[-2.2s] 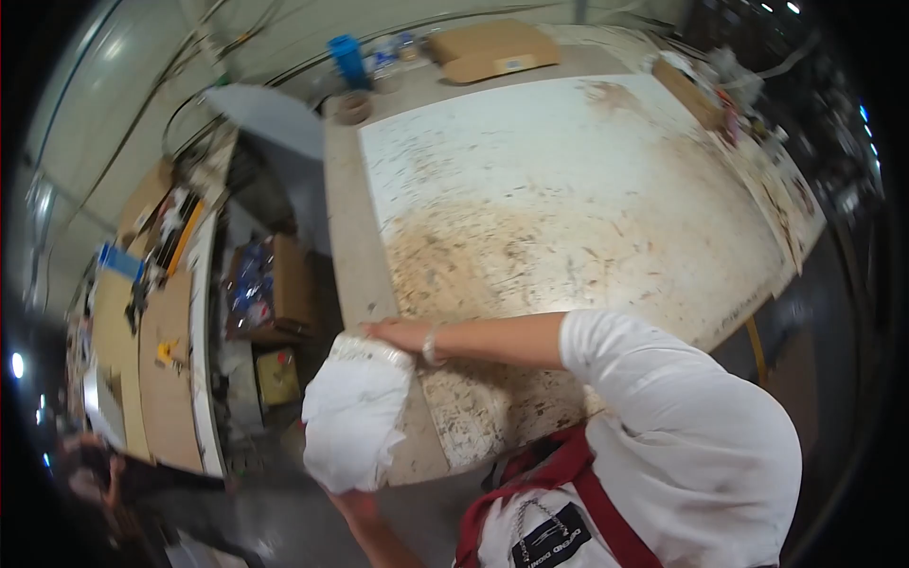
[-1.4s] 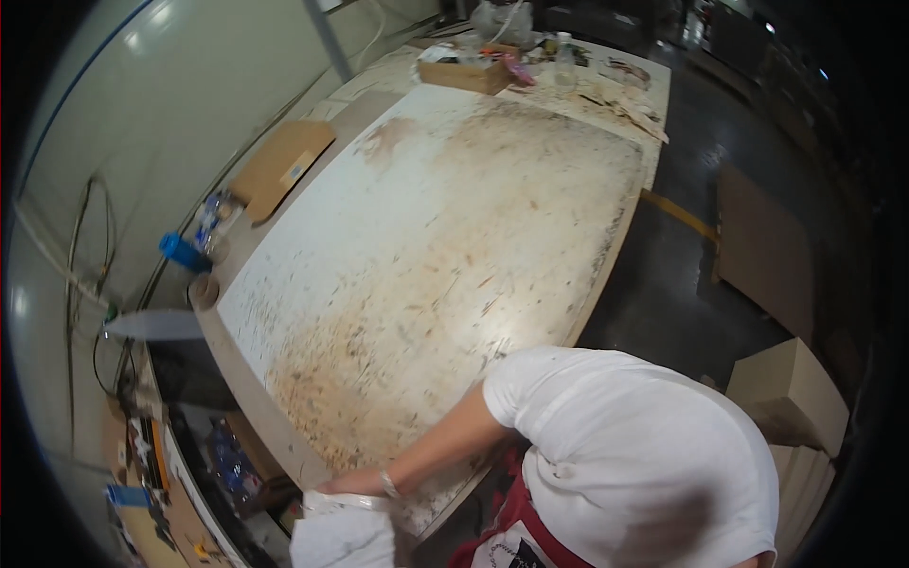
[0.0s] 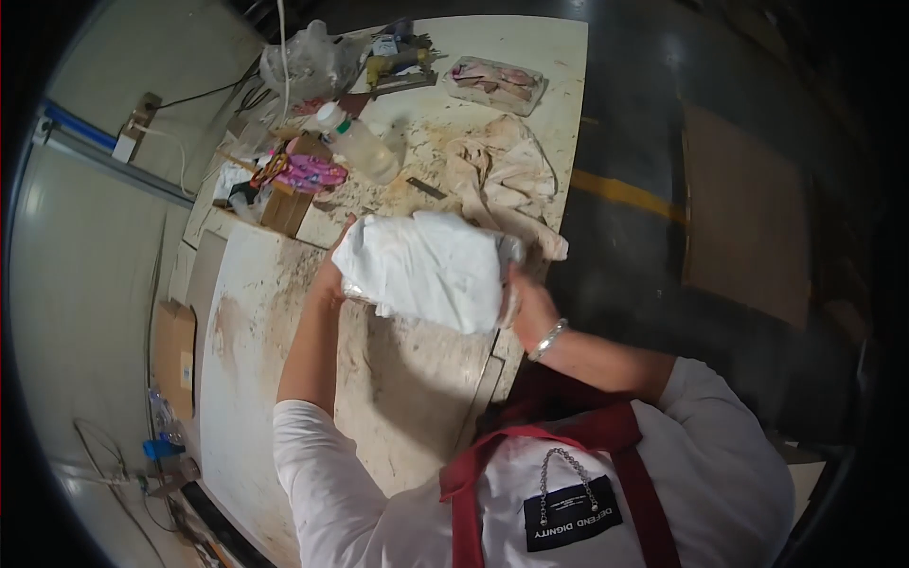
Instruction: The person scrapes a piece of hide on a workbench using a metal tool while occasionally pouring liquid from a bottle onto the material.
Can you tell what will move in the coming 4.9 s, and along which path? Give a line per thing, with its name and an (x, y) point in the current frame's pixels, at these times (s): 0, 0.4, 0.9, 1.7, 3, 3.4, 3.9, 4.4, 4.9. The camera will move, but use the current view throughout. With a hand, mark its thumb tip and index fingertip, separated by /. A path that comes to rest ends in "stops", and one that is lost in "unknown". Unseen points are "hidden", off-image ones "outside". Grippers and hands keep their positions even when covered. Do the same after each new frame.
plastic tray with white cloth: (426, 270) (422, 240) (437, 230) hidden (425, 217) stops
stained beige rag: (504, 177) (504, 177) (505, 177) (362, 220) (367, 443) (361, 434) (364, 447) (376, 450) (376, 450)
clear bottle with green label: (359, 145) (359, 145) (359, 145) (359, 145) (359, 145) (359, 145) (359, 145) (359, 145) (379, 128)
left hand: (356, 222)/(387, 226) (364, 200)/(374, 195) (414, 224)/(407, 200) (311, 225)/(315, 211) (348, 462)/(341, 458) (328, 444)/(330, 452) (311, 460)/(312, 458) (365, 489)/(358, 482) (360, 506)/(360, 504)
right hand: (517, 265)/(500, 265) (500, 224)/(489, 224) (489, 175)/(479, 157) (341, 192)/(341, 194) (401, 422)/(396, 424) (396, 404)/(385, 405) (394, 475)/(383, 461) (342, 303)/(335, 279) (380, 149)/(382, 102)

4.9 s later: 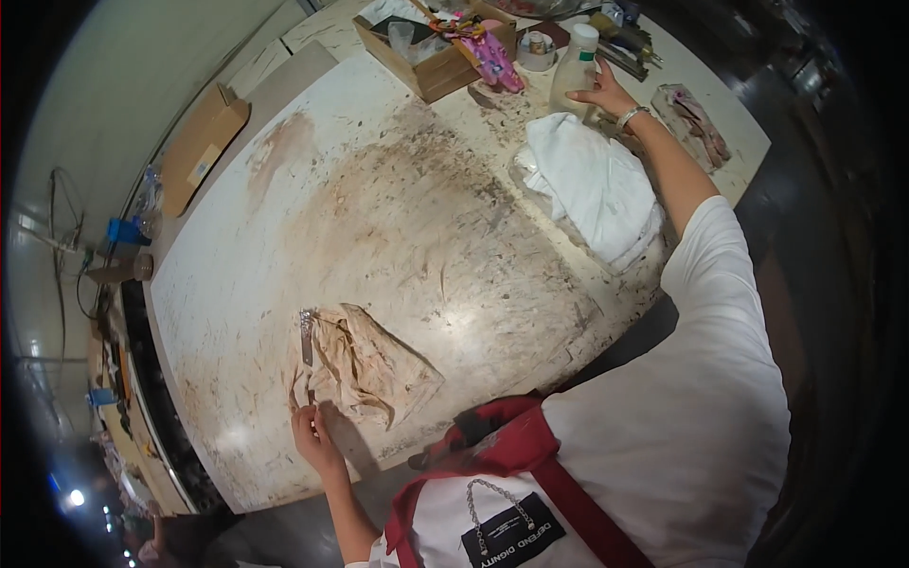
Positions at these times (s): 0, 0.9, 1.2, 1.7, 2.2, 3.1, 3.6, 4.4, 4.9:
clear bottle with green label: (574, 74) (687, 130) (447, 328) (392, 348) (393, 354) (388, 369) (365, 367) (344, 347) (336, 372)
stained metal blade: (307, 341) (307, 336) (300, 345) (295, 354) (291, 368) (320, 379) (318, 377) (312, 387) (293, 413)
left hand: (317, 412)/(317, 410) (294, 386)/(290, 381) (308, 364)/(302, 362) (315, 365)/(304, 362) (308, 378)/(303, 372) (339, 384)/(345, 393) (334, 381)/(341, 387) (328, 392)/(334, 394) (311, 416)/(307, 410)
right hand: (571, 93)/(591, 57) (708, 121)/(674, 66) (458, 360)/(430, 294) (402, 374)/(380, 328) (407, 381)/(385, 335) (413, 389)/(384, 340) (387, 381)/(357, 343) (368, 355)/(331, 327) (357, 380)/(319, 350)

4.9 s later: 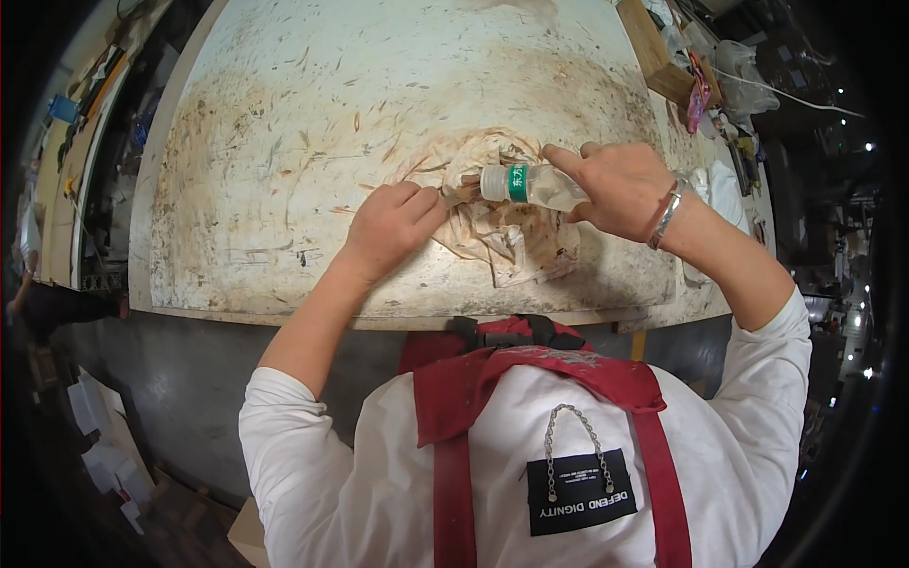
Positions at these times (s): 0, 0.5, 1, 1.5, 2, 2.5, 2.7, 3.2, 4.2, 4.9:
clear bottle with green label: (554, 187) (549, 164) (547, 158) (562, 185) (559, 185) (558, 176) (555, 174) (556, 169) (563, 162) (556, 179)
stained metal blade: (464, 192) (454, 186) (440, 170) (476, 195) (481, 194) (483, 194) (482, 195) (474, 187) (475, 191) (483, 194)
left hand: (424, 217)/(437, 205) (411, 202)/(422, 193) (408, 184)/(412, 177) (437, 220)/(448, 207) (444, 220)/(456, 211) (445, 223)/(457, 214) (446, 223)/(459, 214) (451, 199)/(446, 206) (453, 203)/(452, 218) (453, 218)/(461, 213)
right hand: (581, 210)/(564, 157) (576, 186)/(560, 132) (570, 182)/(557, 130) (582, 212)/(567, 158) (588, 203)/(569, 159) (594, 179)/(566, 149) (588, 181)/(560, 149) (589, 182)/(561, 142) (588, 177)/(564, 141) (586, 193)/(560, 150)

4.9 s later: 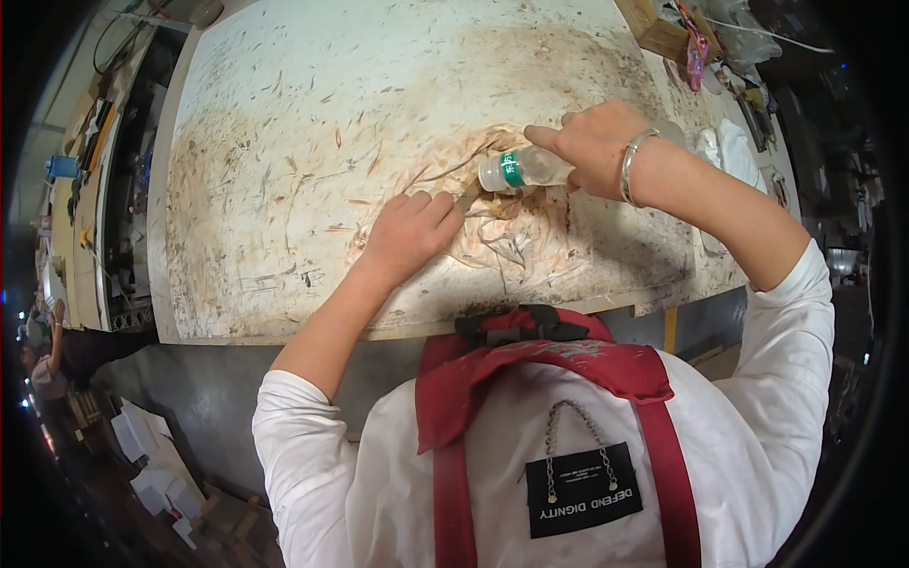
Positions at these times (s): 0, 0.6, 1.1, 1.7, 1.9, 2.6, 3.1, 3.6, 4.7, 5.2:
clear bottle with green label: (548, 165) (556, 168) (595, 97) (631, 75) (629, 84) stops
stained metal blade: (470, 195) (475, 196) (442, 195) (419, 183) (407, 185) (398, 192) (374, 200) (380, 197) (466, 206) (471, 201)
dark metal scraper blade: hidden hidden hidden (753, 204) (753, 204) (753, 204) (753, 204) hidden (537, 206) (491, 201)
left hand: (443, 223)/(449, 217) (446, 230)/(458, 217) (415, 208)/(412, 207) (396, 200)/(392, 201) (385, 201)/(378, 203) (389, 205)/(380, 206) (366, 212)/(357, 214) (377, 206)/(367, 208) (453, 232)/(453, 242) (467, 221)/(463, 239)
right hand: (578, 179)/(545, 136) (582, 187)/(551, 139) (602, 112)/(621, 67) (652, 157)/(676, 126) (774, 210)/(770, 208) (725, 184)/(722, 182) (728, 188)/(723, 185) (725, 202)/(724, 202) (567, 235)/(571, 205) (518, 219)/(518, 216)

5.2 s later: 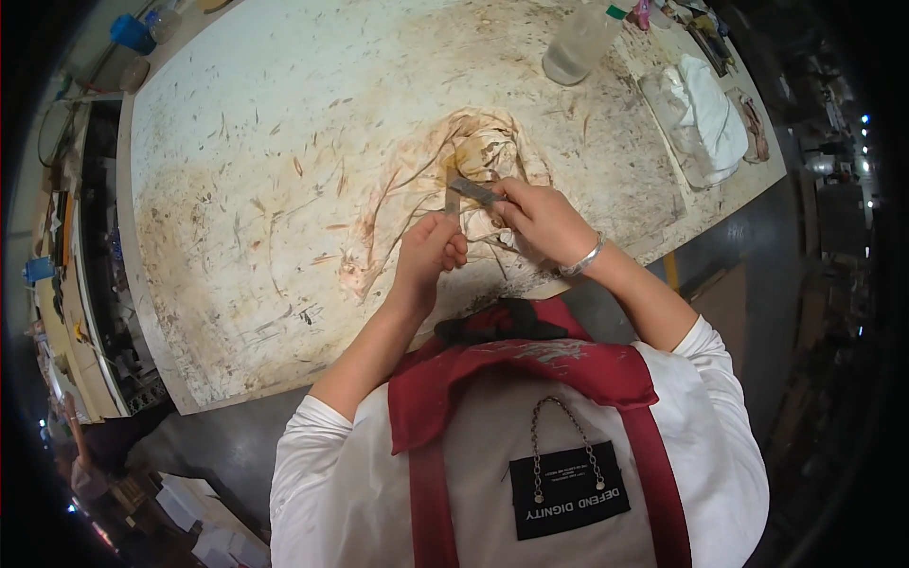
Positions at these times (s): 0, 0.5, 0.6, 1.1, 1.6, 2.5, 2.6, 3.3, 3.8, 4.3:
stained metal blade: (453, 196) (451, 194) (451, 193) (451, 190) (452, 193) (450, 203) (449, 201) (446, 213) (447, 216) (453, 223)
dark metal scraper blade: (473, 190) (450, 216) (449, 213) (451, 213) (449, 208) (470, 179) (477, 176) (462, 192) (478, 187) (470, 221)
left hand: (453, 217)/(454, 236) (450, 225)/(454, 240) (450, 224)/(452, 237) (450, 220)/(450, 233) (450, 223)/(450, 235) (449, 222)/(451, 236) (445, 225)/(446, 239) (441, 237)/(441, 249) (439, 244)/(444, 258) (441, 238)/(454, 249)
right hand: (504, 203)/(504, 199) (490, 233)/(493, 224) (485, 232)/(490, 224) (487, 230)/(493, 222) (484, 230)/(486, 220) (500, 209)/(502, 201) (509, 218)/(512, 203) (492, 217)/(495, 209) (511, 221)/(513, 212) (491, 244)/(493, 236)

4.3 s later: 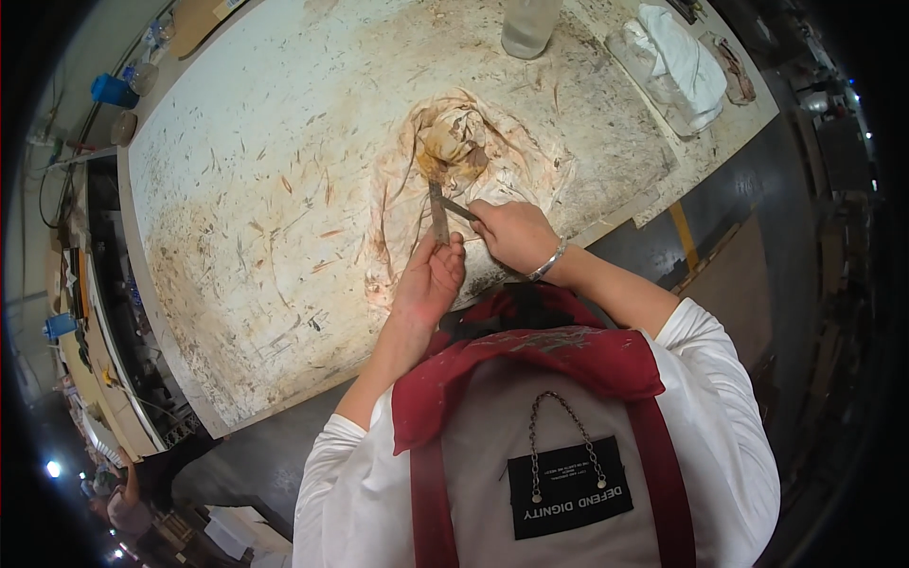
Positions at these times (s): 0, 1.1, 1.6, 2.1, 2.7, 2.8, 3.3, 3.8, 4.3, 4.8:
stained metal blade: (439, 213) (439, 201) (440, 192) (445, 195) (443, 201) (440, 201) (442, 209) (440, 206) (448, 214) (442, 214)
dark metal scraper blade: (457, 209) (446, 218) (451, 207) (438, 180) (452, 184) (457, 193) (444, 188) (452, 193) (457, 191) (444, 204)
left hand: (431, 230)/(444, 238) (449, 226)/(451, 238) (448, 214)/(451, 224) (454, 212)/(458, 224) (450, 222)/(452, 234) (449, 228)/(453, 239) (450, 233)/(457, 242) (451, 229)/(457, 239) (460, 242)/(463, 253) (450, 239)/(460, 241)
right hand: (479, 226)/(481, 219) (484, 230)/(479, 217) (490, 216)/(491, 207) (468, 193)/(469, 186) (491, 202)/(492, 192) (493, 211)/(492, 202) (478, 209)/(478, 198) (486, 212)/(485, 202) (498, 212)/(495, 202) (478, 217)/(477, 208)

